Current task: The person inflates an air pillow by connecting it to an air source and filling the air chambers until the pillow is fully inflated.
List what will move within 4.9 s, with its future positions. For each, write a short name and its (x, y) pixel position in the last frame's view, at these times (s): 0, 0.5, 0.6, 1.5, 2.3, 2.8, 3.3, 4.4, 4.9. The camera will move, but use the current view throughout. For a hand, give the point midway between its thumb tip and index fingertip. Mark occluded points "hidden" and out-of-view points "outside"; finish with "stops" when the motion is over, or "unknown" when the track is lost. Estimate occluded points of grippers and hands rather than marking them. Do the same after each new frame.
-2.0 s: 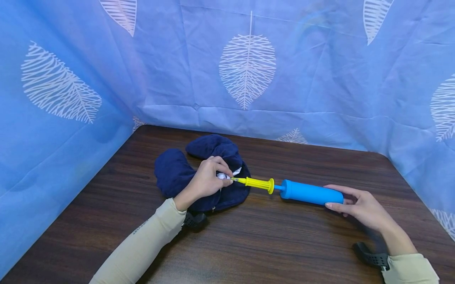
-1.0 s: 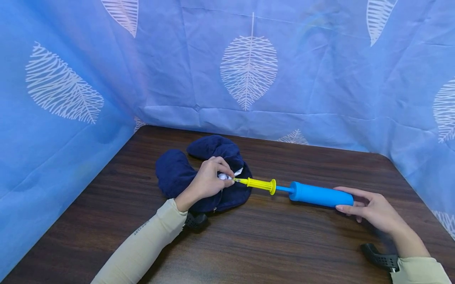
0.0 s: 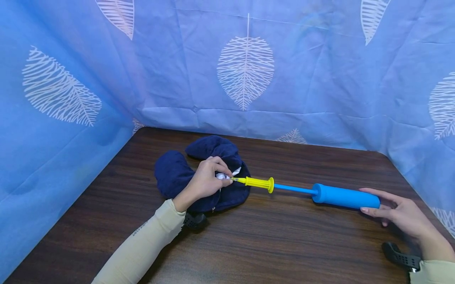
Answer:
blue and yellow hand air pump: (335, 196) (327, 194) (323, 194) (294, 190) (321, 193) (331, 194) (321, 194) (297, 191) (323, 194)
right hand: (365, 194) (356, 195) (352, 194) (323, 192) (350, 193) (360, 193) (351, 194) (328, 193) (355, 195)

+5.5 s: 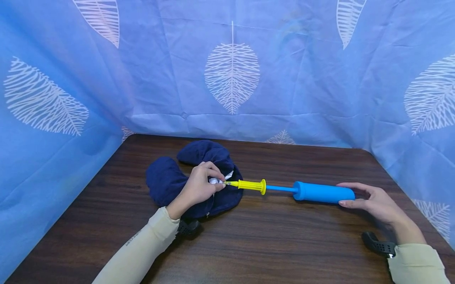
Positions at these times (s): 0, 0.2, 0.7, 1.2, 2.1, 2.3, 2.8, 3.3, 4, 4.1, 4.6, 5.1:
blue and yellow hand air pump: (314, 192) (312, 192) (297, 189) (285, 189) (319, 191) (328, 192) (317, 190) (296, 188) (284, 187) (286, 188) (319, 191) (306, 188)
right hand: (344, 192) (341, 191) (325, 189) (312, 189) (349, 190) (358, 190) (346, 189) (323, 187) (311, 188) (315, 189) (348, 191) (333, 188)

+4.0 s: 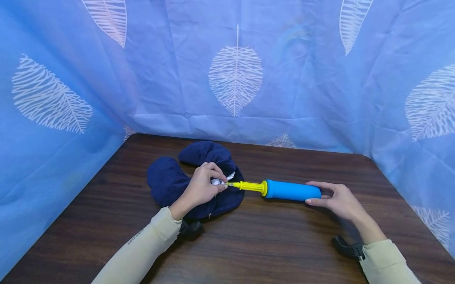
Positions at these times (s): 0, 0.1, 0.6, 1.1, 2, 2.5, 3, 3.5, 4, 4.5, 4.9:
blue and yellow hand air pump: (285, 190) (287, 191) (319, 195) (306, 192) (284, 190) (309, 192) (324, 194) (301, 190) (283, 189) (287, 189) (315, 193)
right hand: (311, 191) (315, 192) (348, 195) (334, 192) (311, 191) (338, 192) (353, 194) (328, 192) (309, 191) (316, 191) (343, 193)

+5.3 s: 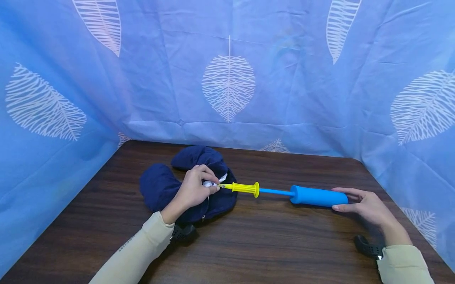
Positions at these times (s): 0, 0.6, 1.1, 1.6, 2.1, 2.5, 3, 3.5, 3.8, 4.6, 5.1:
blue and yellow hand air pump: (311, 196) (284, 192) (277, 192) (302, 195) (318, 197) (301, 195) (278, 193) (280, 193) (304, 196) (310, 197) (289, 193)
right hand: (338, 196) (309, 193) (301, 193) (329, 195) (345, 197) (327, 195) (304, 194) (308, 194) (332, 196) (337, 196) (315, 194)

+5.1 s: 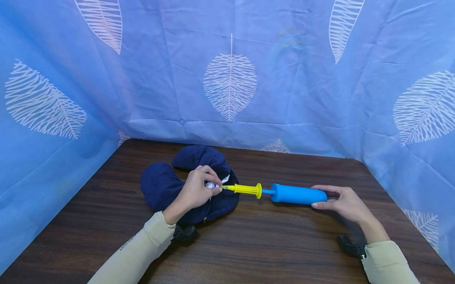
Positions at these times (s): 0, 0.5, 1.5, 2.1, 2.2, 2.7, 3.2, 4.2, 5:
blue and yellow hand air pump: (290, 194) (279, 194) (319, 199) (305, 197) (301, 197) (280, 195) (283, 196) (312, 198) (279, 196)
right hand: (316, 195) (304, 196) (348, 197) (333, 197) (328, 197) (307, 197) (312, 197) (341, 197) (305, 196)

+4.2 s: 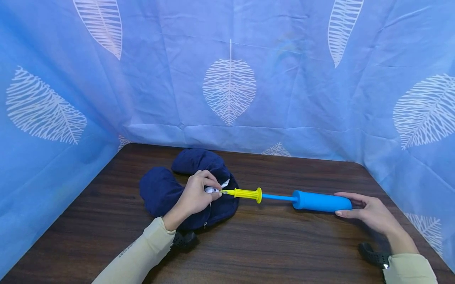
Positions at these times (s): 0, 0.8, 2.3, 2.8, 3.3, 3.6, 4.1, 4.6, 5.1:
blue and yellow hand air pump: (313, 201) (279, 199) (305, 201) (281, 198) (288, 199) (312, 202) (316, 203) (292, 199) (281, 200)
right hand: (342, 200) (306, 200) (331, 200) (307, 198) (315, 199) (341, 202) (344, 202) (319, 200) (307, 200)

